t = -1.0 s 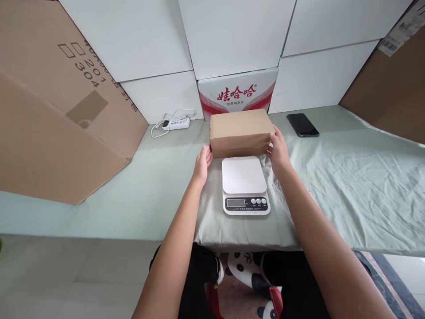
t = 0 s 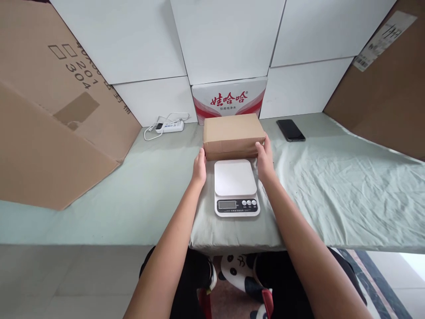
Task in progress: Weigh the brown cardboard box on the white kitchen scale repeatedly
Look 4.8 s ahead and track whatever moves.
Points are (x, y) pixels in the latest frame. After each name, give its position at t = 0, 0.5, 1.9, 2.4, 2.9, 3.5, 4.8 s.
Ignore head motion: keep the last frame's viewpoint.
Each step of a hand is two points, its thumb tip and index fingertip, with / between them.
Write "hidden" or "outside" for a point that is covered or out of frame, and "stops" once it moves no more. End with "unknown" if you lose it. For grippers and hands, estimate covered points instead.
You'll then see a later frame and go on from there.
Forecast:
brown cardboard box: (234, 136) (239, 135) (239, 159) stops
left hand: (200, 146)/(208, 141) (200, 164)/(202, 148) (198, 187)/(199, 169) (188, 184)/(186, 166) (184, 181)/(188, 166) (187, 181)/(194, 168) (193, 179)/(200, 174)

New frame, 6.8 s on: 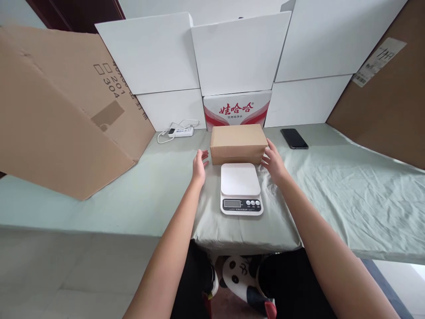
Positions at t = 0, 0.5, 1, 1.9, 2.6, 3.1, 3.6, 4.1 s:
brown cardboard box: (238, 144) (238, 144) (237, 140) (243, 159) (246, 163) stops
left hand: (198, 148)/(208, 151) (206, 147)/(212, 146) (208, 146)/(211, 140) (203, 179)/(205, 161) (208, 177)/(211, 162) (208, 176)/(211, 162) (202, 175)/(202, 162) (193, 174)/(194, 163)
right hand: (263, 147)/(264, 137) (260, 151)/(264, 137) (258, 150)/(264, 134) (269, 185)/(275, 163) (272, 182)/(276, 164) (272, 182)/(277, 162) (277, 180)/(284, 162) (286, 175)/(286, 161)

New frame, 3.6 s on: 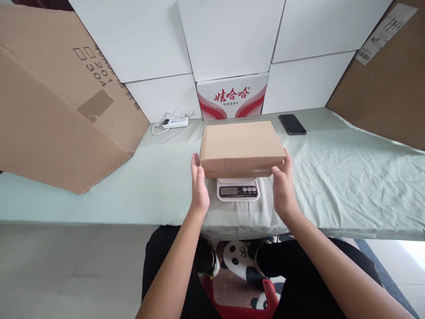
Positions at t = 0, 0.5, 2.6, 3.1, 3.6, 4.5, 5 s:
brown cardboard box: (241, 149) (242, 149) (237, 130) (236, 131) (237, 131) (246, 144) (240, 149)
left hand: (197, 163)/(197, 151) (188, 163)/(189, 152) unknown
right hand: (273, 165)/(280, 147) (281, 159)/(283, 146) (257, 138)/(259, 127) (271, 131)/(276, 124) (257, 139)/(258, 125) (271, 167)/(284, 136) (264, 173)/(276, 143)

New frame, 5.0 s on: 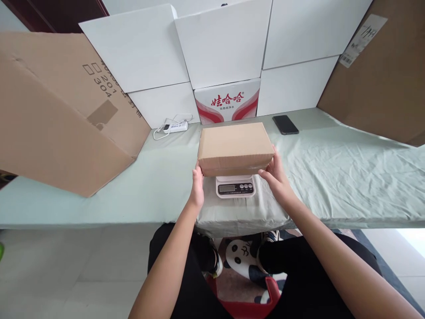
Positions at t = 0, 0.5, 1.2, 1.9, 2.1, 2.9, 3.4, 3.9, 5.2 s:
brown cardboard box: (235, 149) (237, 149) (236, 149) (237, 148) (235, 147) (233, 129) (232, 132) (232, 132) (238, 147)
left hand: (192, 167)/(208, 153) (194, 166)/(208, 152) (193, 165)/(205, 152) (193, 162)/(207, 149) (195, 159)/(208, 147) (199, 133)/(212, 129) (181, 136)/(188, 129) (201, 138)/(211, 133) (203, 163)/(208, 151)
right hand: (258, 169)/(267, 142) (260, 166)/(270, 140) (262, 164)/(272, 140) (263, 163)/(267, 141) (260, 160)/(263, 139) (251, 138)/(255, 124) (257, 135)/(263, 126) unknown

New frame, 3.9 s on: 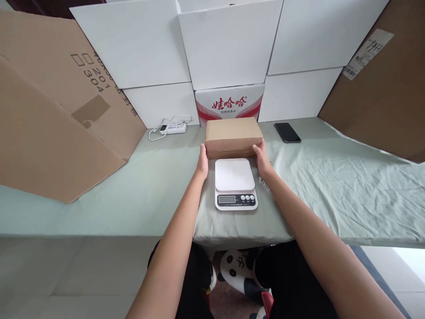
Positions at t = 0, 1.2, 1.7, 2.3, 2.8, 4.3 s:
brown cardboard box: (233, 137) (240, 155) stops
left hand: (200, 143)/(210, 137) (203, 172)/(208, 158) (199, 173)/(205, 159) (188, 171)/(193, 158) (177, 167)/(189, 156) (194, 170)/(207, 160)

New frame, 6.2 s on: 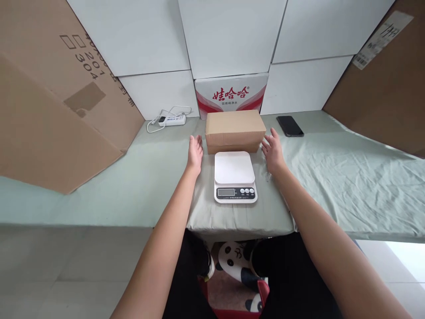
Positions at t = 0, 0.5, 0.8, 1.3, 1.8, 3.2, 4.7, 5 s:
brown cardboard box: (235, 131) (235, 131) (235, 131) (238, 128) (238, 146) stops
left hand: (188, 135)/(200, 132) (197, 136)/(207, 133) (201, 137)/(211, 134) (198, 145)/(207, 143) (191, 159)/(199, 150) (198, 157)/(205, 147) (187, 155)/(196, 145) (185, 153)/(194, 145)
right hand: (266, 136)/(269, 128) (259, 138)/(259, 128) (257, 139)/(256, 127) (264, 145)/(266, 129) (267, 167)/(267, 152) (270, 167)/(270, 153) (281, 160)/(281, 150) (286, 158)/(284, 150)

